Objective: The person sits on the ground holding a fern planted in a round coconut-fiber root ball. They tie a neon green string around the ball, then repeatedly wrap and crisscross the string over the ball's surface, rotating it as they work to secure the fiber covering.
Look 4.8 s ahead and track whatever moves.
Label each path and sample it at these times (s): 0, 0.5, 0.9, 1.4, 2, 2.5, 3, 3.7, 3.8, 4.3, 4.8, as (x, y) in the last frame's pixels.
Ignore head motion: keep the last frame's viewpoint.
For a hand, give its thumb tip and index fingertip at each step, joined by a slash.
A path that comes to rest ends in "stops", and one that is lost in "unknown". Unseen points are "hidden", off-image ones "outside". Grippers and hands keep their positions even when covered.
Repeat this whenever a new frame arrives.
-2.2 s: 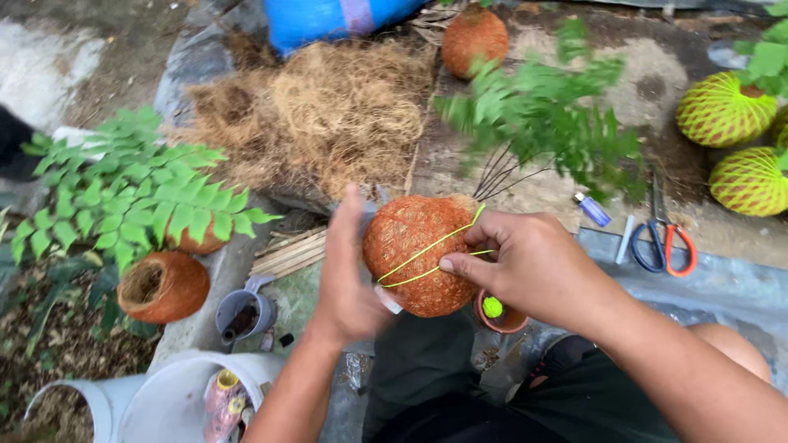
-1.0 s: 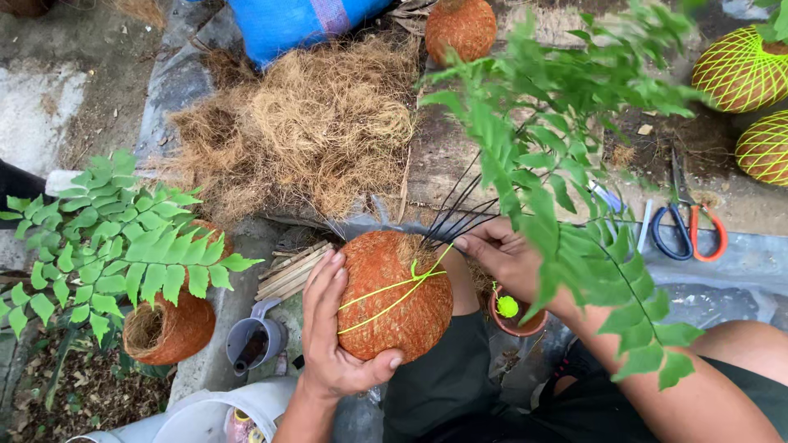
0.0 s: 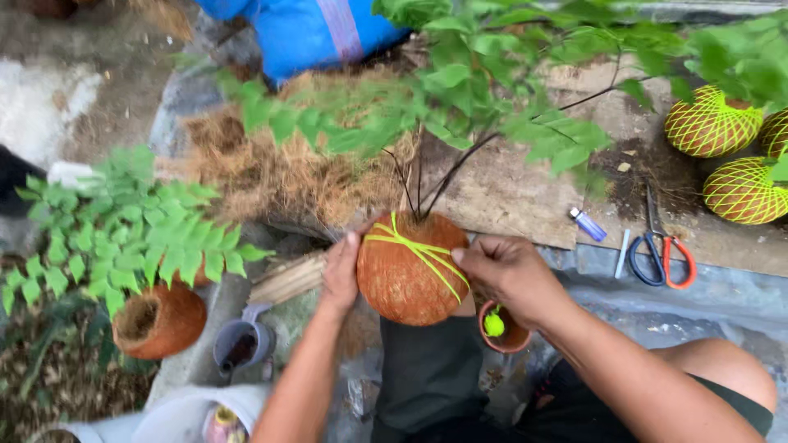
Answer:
fern in coconut-fiber root ball: (412, 267) (417, 255) (417, 268) (413, 274) (405, 278) (414, 270) (449, 266) (419, 268) (420, 270) (413, 271) (391, 268)
neon green string: (431, 256) (452, 255) (461, 265) (442, 287) (427, 296) (418, 286) (433, 283) (472, 319) (473, 319) (436, 292) (430, 292)
left hand: (356, 225)/(382, 202) (431, 220)/(403, 190) (412, 237)/(396, 210) (399, 244)/(399, 221) (380, 242)/(388, 224) (375, 221)/(403, 211) (428, 269)/(413, 233) (394, 250)/(398, 220) (392, 250)/(397, 221) (377, 252)/(384, 223) (333, 265)/(331, 210)
right hand: (458, 252)/(478, 276) (464, 242)/(477, 263) (512, 276)/(524, 298) (479, 306)/(491, 332) (468, 315)/(480, 334) (454, 297)/(458, 316) (460, 293)/(471, 316) (517, 336)/(528, 355) (510, 331)/(523, 351) (460, 286)/(471, 304) (447, 276)/(437, 251)

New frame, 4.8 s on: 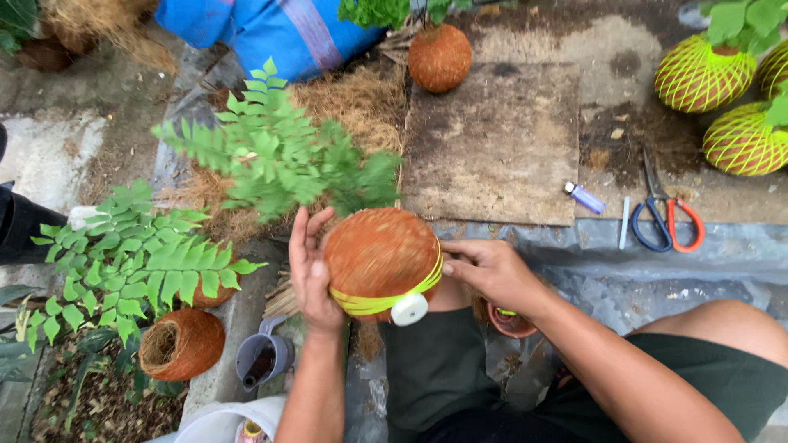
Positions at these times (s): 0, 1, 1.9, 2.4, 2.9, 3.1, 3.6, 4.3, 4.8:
fern in coconut-fiber root ball: (382, 262) (405, 277) (369, 295) (387, 282) (394, 285) (383, 295) (379, 282) (403, 263) (385, 262)
neon green string: (425, 281) (457, 277) (374, 273) (380, 276) (404, 274) (387, 291) (429, 279) (412, 256) (421, 284)
left hand: (320, 265)/(316, 213) (405, 280)/(397, 234) (277, 251)/(314, 230) (392, 310)/(353, 225) (411, 322)/(373, 242) (400, 332)/(363, 246) (343, 290)/(341, 243) (381, 236)/(368, 205) (373, 229)/(369, 221)
right hand: (439, 263)/(428, 240) (500, 256)/(511, 256) (396, 270)/(417, 280) (394, 272)/(408, 261) (482, 250)/(469, 220) (480, 240)/(467, 218) (428, 257)/(424, 254) (434, 248)/(447, 274) (457, 301)/(480, 327)

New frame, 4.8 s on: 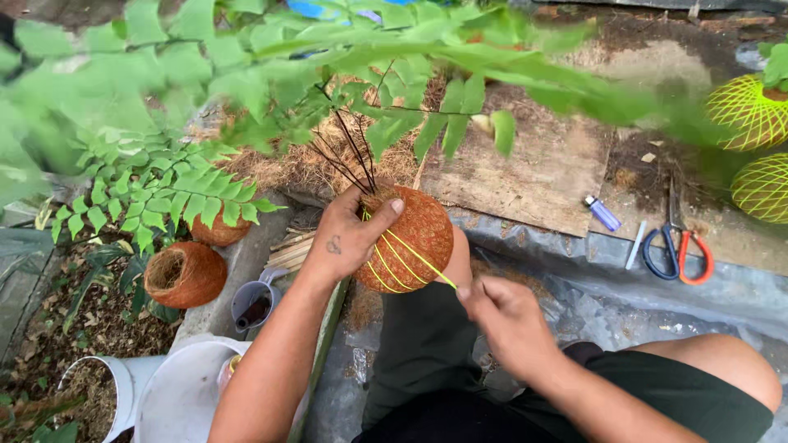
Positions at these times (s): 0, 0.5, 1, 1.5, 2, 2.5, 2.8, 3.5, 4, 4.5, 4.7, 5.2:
fern in coconut-fiber root ball: (401, 239) (400, 243) (403, 234) (430, 241) (427, 251) (424, 250) (423, 250) (435, 240) (451, 248) (461, 251) (461, 254) (455, 261)
neon green string: (431, 267) (429, 283) (405, 249) (418, 256) (438, 288) (449, 296) (445, 285) (478, 260) (479, 265) (535, 317) (534, 306) (505, 264)
left hand: (397, 204)/(393, 195) (384, 207)/(390, 194) (385, 177)/(403, 176) (387, 181)/(396, 187) (425, 234)/(420, 195) (408, 230)/(411, 198) (404, 228)/(407, 198) (353, 233)/(386, 187) (470, 243)/(460, 191) (475, 252)/(470, 199) (473, 258)/(470, 203) (463, 273)/(461, 214)
right hand: (464, 290)/(480, 319) (465, 313)/(483, 339) (438, 271)/(443, 290) (448, 276)/(453, 304) (466, 310)/(485, 338) (471, 306)/(488, 329) (460, 287)/(472, 308) (493, 279)/(495, 231) (484, 280)/(508, 255) (609, 342)/(655, 361) (613, 324)/(657, 343) (551, 238)/(581, 249)

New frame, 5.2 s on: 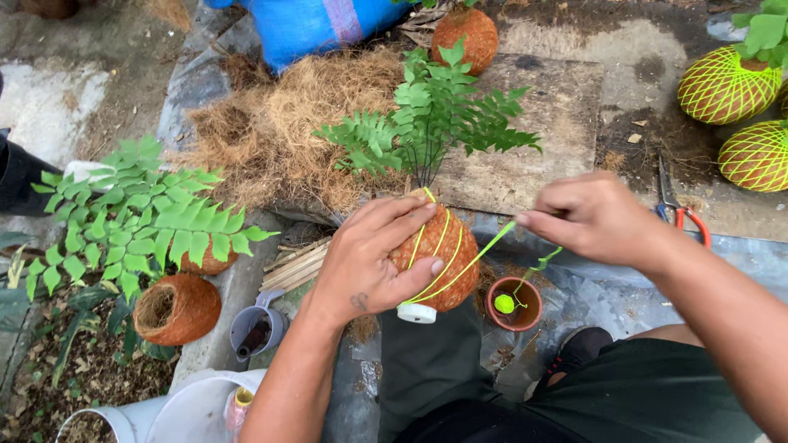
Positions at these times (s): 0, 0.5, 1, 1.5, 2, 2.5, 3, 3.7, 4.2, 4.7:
fern in coconut-fiber root ball: (427, 256) (413, 266) (408, 257) (427, 244) (422, 255) (413, 259) (393, 263) (428, 232) (413, 236) (409, 239)
neon green string: (480, 253) (443, 259) (399, 241) (432, 230) (449, 236) (415, 251) (407, 243) (431, 235) (446, 269) (434, 268)
left hand: (436, 266)/(428, 209) (393, 290)/(395, 231) (344, 177)/(384, 164) (469, 290)/(396, 198) (449, 299)/(393, 211) (433, 314)/(384, 223) (332, 264)/(354, 210) (419, 203)/(402, 178) (405, 196)/(395, 198) (394, 193)/(387, 197)
right hand: (521, 223)/(550, 231) (454, 242)/(463, 247) (431, 252)/(464, 260) (438, 251)/(471, 268) (505, 225)/(498, 213) (475, 210)/(485, 210) (440, 224)/(463, 243) (456, 234)/(466, 264) (487, 305)/(502, 333) (468, 301)/(488, 326)

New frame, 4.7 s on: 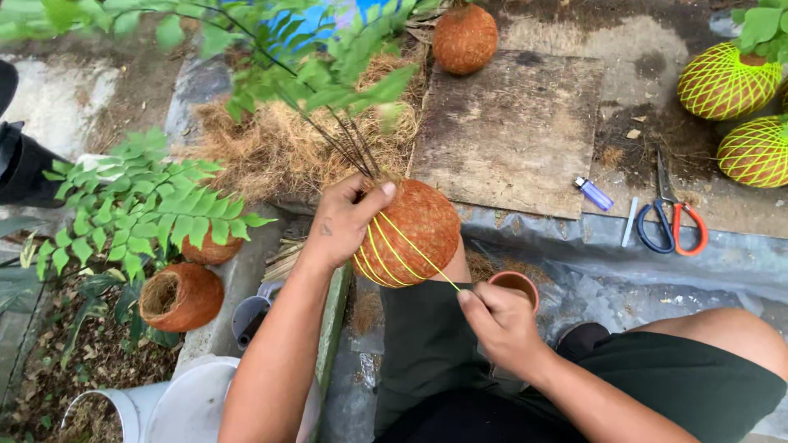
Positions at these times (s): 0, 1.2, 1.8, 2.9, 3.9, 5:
fern in coconut-fiber root ball: (406, 234) (425, 217) (413, 222) (392, 226) (434, 219) (414, 240)
neon green string: (431, 263) (421, 270) (452, 275) (421, 241) (483, 278) (441, 229)
left hand: (391, 188)/(386, 192) (436, 214)/(406, 172) (408, 202)/(396, 171) (318, 214)/(349, 175) (457, 214)/(447, 171) (411, 261)/(411, 202)
right hand: (464, 296)/(483, 321) (430, 261)/(437, 283) (484, 291)/(497, 311) (450, 247)/(446, 213) (545, 302)/(591, 311) (460, 222)/(469, 229)

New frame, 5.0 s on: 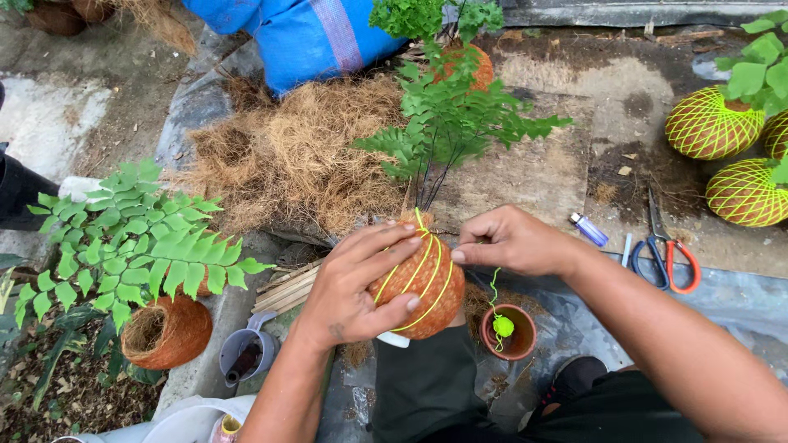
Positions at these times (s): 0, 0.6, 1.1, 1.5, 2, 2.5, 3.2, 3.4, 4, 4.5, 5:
fern in coconut-fiber root ball: (412, 281) (408, 282) (436, 264) (418, 294) (419, 303) (395, 284) (421, 264) (413, 267) (414, 276) (408, 260) (431, 266)
neon green string: (437, 265) (397, 254) (438, 242) (458, 269) (425, 290) (408, 264) (425, 269) (415, 273) (448, 318) (412, 273) (420, 280)
left hand: (409, 302)/(409, 241) (351, 206)/(395, 207) (477, 316)/(419, 216) (429, 334)/(393, 241) (424, 349)/(393, 256) (340, 258)/(363, 226) (400, 229)/(402, 210) (414, 230)/(397, 225) (408, 241)/(396, 236) (390, 212)/(401, 211) (407, 207)/(424, 213)
right hand: (457, 259)/(465, 264) (418, 277)/(449, 291) (440, 280)/(460, 287) (520, 262)/(520, 257) (486, 260)/(479, 260) (443, 253)/(454, 263) (448, 258)/(458, 286) (440, 273)/(446, 297) (493, 362)/(510, 388) (442, 293)/(445, 314) (453, 306)/(460, 330)

